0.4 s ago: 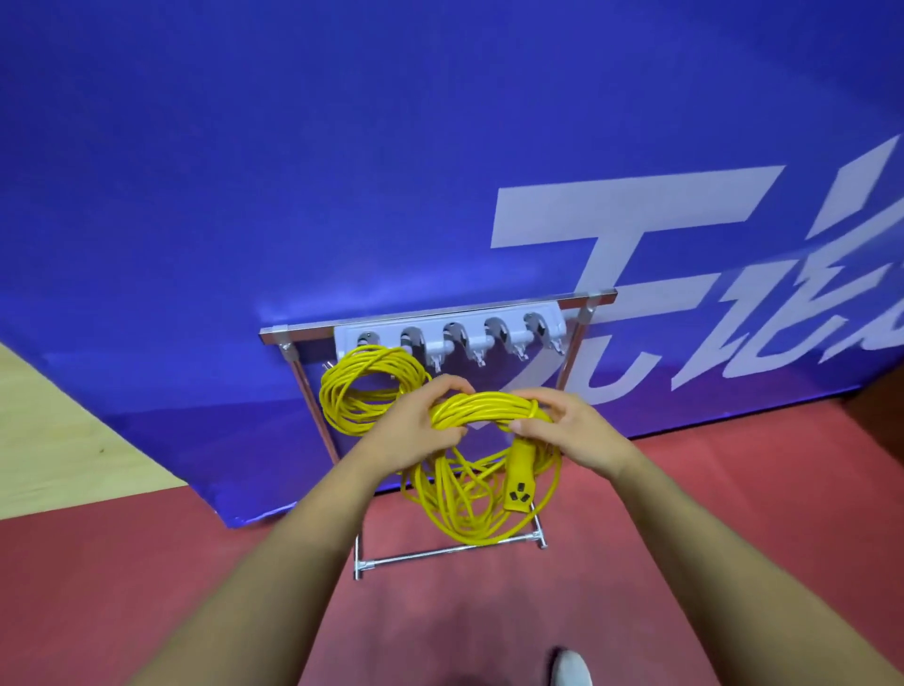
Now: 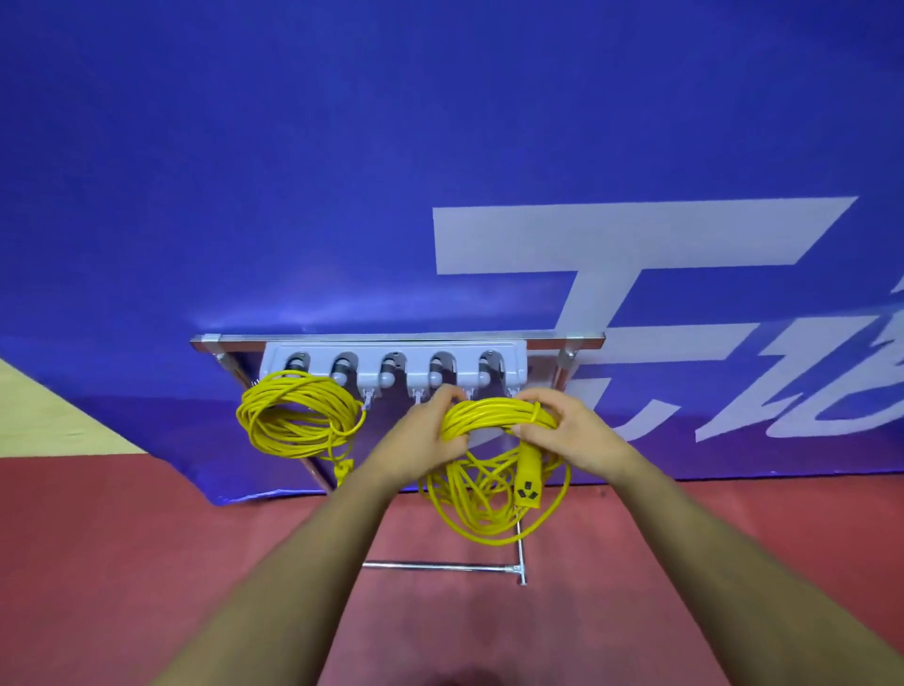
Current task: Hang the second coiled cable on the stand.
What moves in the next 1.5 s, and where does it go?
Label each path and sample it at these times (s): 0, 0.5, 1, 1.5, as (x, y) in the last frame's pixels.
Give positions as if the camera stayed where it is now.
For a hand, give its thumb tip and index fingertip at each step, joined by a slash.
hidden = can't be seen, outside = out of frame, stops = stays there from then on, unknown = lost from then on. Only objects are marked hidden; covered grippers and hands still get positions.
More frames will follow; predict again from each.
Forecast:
coiled yellow extension cable: (496, 464) (503, 412) (498, 417) (493, 416)
left hand: (467, 441)/(468, 403) (471, 404)/(472, 376) (473, 405)/(474, 364) (465, 401)/(474, 377)
right hand: (514, 429)/(513, 408) (521, 395)/(521, 375) (519, 400)/(520, 378) (527, 394)/(521, 380)

